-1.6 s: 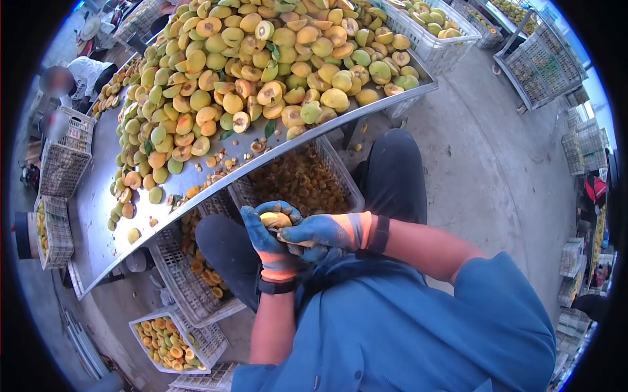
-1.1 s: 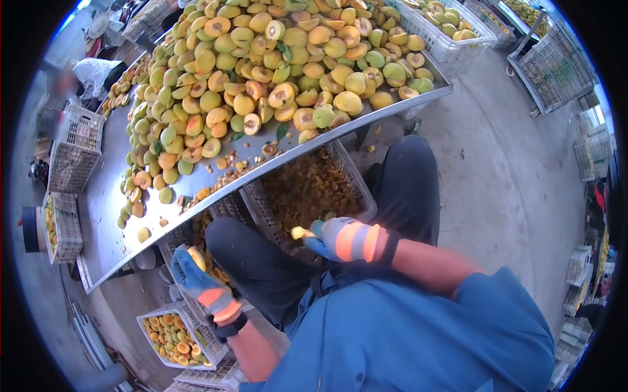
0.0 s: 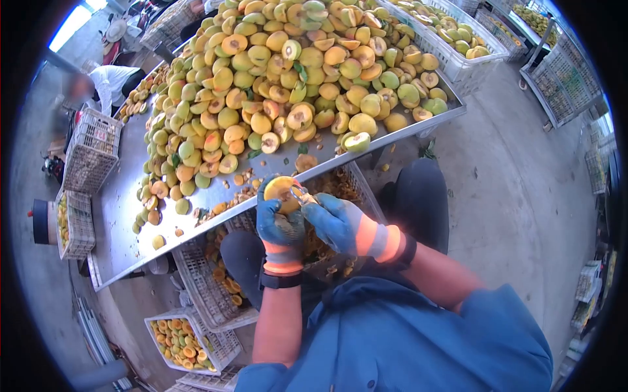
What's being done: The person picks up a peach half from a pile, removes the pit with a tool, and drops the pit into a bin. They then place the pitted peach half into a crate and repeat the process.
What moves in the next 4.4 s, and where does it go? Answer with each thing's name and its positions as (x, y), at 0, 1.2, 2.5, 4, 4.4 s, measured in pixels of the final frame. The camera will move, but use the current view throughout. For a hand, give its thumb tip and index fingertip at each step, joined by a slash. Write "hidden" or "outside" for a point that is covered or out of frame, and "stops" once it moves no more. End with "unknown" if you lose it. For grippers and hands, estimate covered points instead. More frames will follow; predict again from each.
pitting tool with metal loop: (306, 199) (299, 244) (303, 240) stops
yellow peach half: (282, 192) (285, 236) (215, 265) hidden hidden
small yellow peach half: (305, 163) (305, 163) (305, 163) (278, 234) (286, 245)
left hand: (290, 203)/(282, 186) (260, 232)/(278, 218) (207, 255)/(201, 249) (263, 230)/(278, 212) (277, 243)/(284, 217)
right hand: (308, 212)/(305, 218) (298, 253)/(303, 268) (309, 247)/(317, 260) (308, 246)/(311, 242) (305, 248)/(304, 247)

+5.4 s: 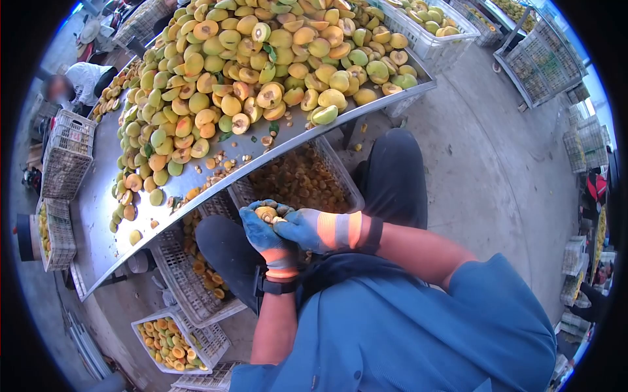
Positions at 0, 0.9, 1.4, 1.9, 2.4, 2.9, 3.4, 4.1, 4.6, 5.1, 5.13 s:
pitting tool with metal loop: (279, 220) (295, 230) (298, 215) (274, 218) (279, 220) (280, 219) (284, 211) (280, 216) (277, 219) (296, 206) (296, 204)
small yellow peach half: (266, 215) (279, 213) (249, 208) (249, 222) (257, 224) (260, 226) (265, 221) (258, 226) (255, 233) hidden hidden
left hand: (240, 211)/(265, 205) (248, 202)/(280, 204) (249, 212)/(248, 193) (255, 230)/(239, 202) (255, 231)/(251, 212) (257, 238)/(252, 219) (267, 231)/(258, 219) (261, 235)/(249, 226) (262, 238)/(248, 232) (182, 265)/(165, 256) (181, 261)/(163, 251)
right hand: (279, 236)/(277, 235) (293, 220)/(304, 242) (298, 221)/(305, 225) (284, 228)/(288, 220) (285, 228)/(292, 225) (288, 230)/(290, 224) (289, 219)/(297, 216) (287, 224)/(292, 218) (286, 224)/(286, 219) (297, 211)/(304, 215) (298, 209)/(304, 213)

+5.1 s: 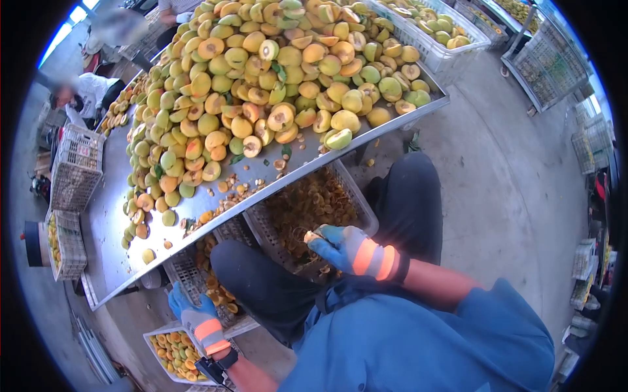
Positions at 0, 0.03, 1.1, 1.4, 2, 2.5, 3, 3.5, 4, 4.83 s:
pitting tool with metal loop: (311, 237) (312, 235) (318, 193) (299, 236) (294, 257) (299, 257) (298, 264) (298, 264) (314, 267) (319, 233)
green peach half: (339, 139) (339, 139) (298, 214) (274, 241) (280, 254) (286, 256) (285, 258) (288, 254) (275, 251) hidden
left hand: (198, 289)/(180, 281) (197, 286)/(179, 277) (296, 218)/(296, 195) (289, 233)/(269, 222) (266, 249)/(273, 237) (259, 244)/(280, 239) (256, 247)/(281, 247) (264, 239)/(286, 245) (248, 236)/(265, 241) (294, 142)/(280, 131)
right hand: (313, 243)/(319, 245) (314, 241)/(320, 243) (311, 209)/(313, 206) (300, 251)/(305, 241) (297, 273)/(300, 268) (300, 268)/(301, 275) (298, 271)/(303, 282) (298, 267)/(315, 286) (310, 259)/(323, 281) (320, 243)/(328, 238)

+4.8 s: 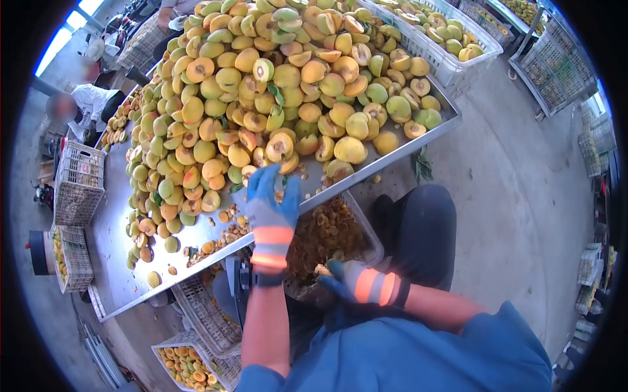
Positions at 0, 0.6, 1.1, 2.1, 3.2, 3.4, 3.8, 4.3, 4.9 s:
pitting tool with metal loop: (322, 270) (327, 239) (285, 270) (288, 299) (289, 299) (290, 299) (291, 297) (306, 308) (315, 315)
orange-yellow peach half: (280, 148) (272, 197) (274, 282) (271, 297) (278, 291) (279, 292) (281, 289) (293, 291) (300, 294)
left hand: (293, 182)/(278, 169) (278, 194)/(263, 181) (251, 287)/(266, 263) (248, 299)/(257, 280) (253, 287)/(272, 279) (257, 286)/(276, 278) (259, 288)/(275, 279) (267, 287)/(289, 279) (278, 290)/(300, 284)
right hand: (323, 282)/(332, 274) (327, 255)/(324, 255) (284, 288)/(287, 269) (294, 314)/(296, 307) (290, 313)/(295, 317) (289, 304)/(303, 322) (295, 309)/(299, 314) (301, 305)/(315, 321) (309, 308)/(321, 325)

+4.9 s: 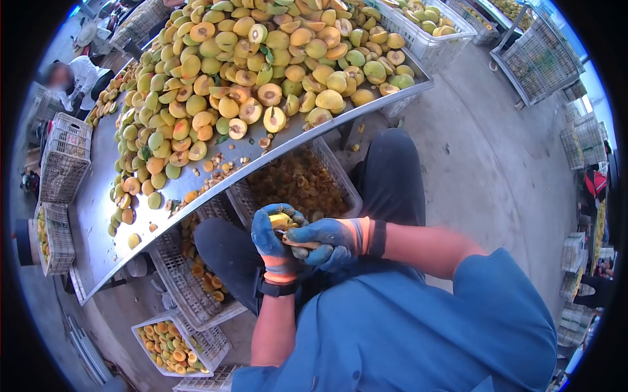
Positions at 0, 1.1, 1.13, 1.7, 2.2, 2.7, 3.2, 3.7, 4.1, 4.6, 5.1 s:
pitting tool with metal loop: (296, 241) (304, 196) (308, 193) (313, 174) (271, 199) (273, 212) (275, 225) (294, 235) (289, 222) (294, 214) (297, 190)
yellow peach half: (275, 120) (275, 120) (275, 120) (276, 122) (252, 199) (257, 211) (264, 214) (275, 215) (227, 217) hidden hidden
left hand: (260, 213)/(281, 210) (262, 128)/(249, 119) (271, 120)/(256, 110) (287, 128)/(267, 118) (228, 197)/(243, 180) (236, 206)/(253, 193) (228, 207)/(258, 199) (241, 207)/(270, 200) (210, 211)/(218, 199) (222, 140)/(213, 138) (250, 130)/(242, 126)
right hand: (290, 233)/(303, 253) (304, 204)/(308, 208) (307, 202)/(311, 206) (312, 186)/(311, 190) (277, 213)/(274, 205) (278, 229)/(273, 226) (280, 237)/(286, 246) (285, 226)/(298, 246) (290, 226)/(297, 238) (295, 222)/(303, 225) (299, 199)/(304, 206)

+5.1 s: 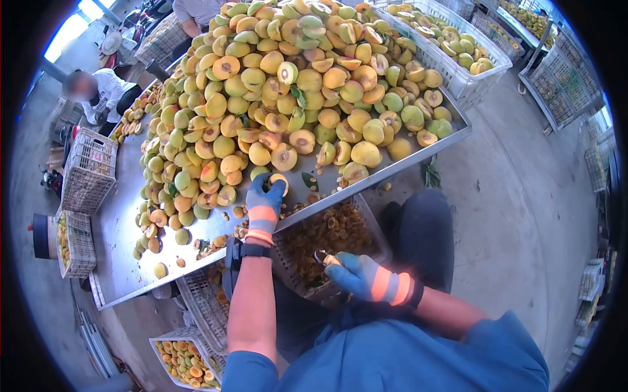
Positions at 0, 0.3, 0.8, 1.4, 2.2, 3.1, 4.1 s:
pitting tool with metal loop: (330, 260) (313, 251) (306, 274) (303, 282) (306, 293) (320, 281) (297, 259)
small pale peach half: (278, 184) (275, 227) (287, 270) (289, 279) (299, 284) hidden hidden
golden peach half: (259, 154) (259, 154) (259, 154) (259, 154) (259, 154) (259, 154) (280, 260)
left hand: (281, 182)/(273, 176) (280, 227)/(274, 215) (281, 269)/(283, 252) (272, 274)/(289, 262) (272, 272)/(299, 270) (205, 259)/(194, 251) (288, 257)/(279, 242)
right hand: (332, 271)/(336, 274) (316, 264)/(317, 269) (308, 290)/(309, 284) (308, 295)/(301, 288) (307, 294)/(319, 311) (322, 294)/(331, 282) (302, 272)/(306, 267)

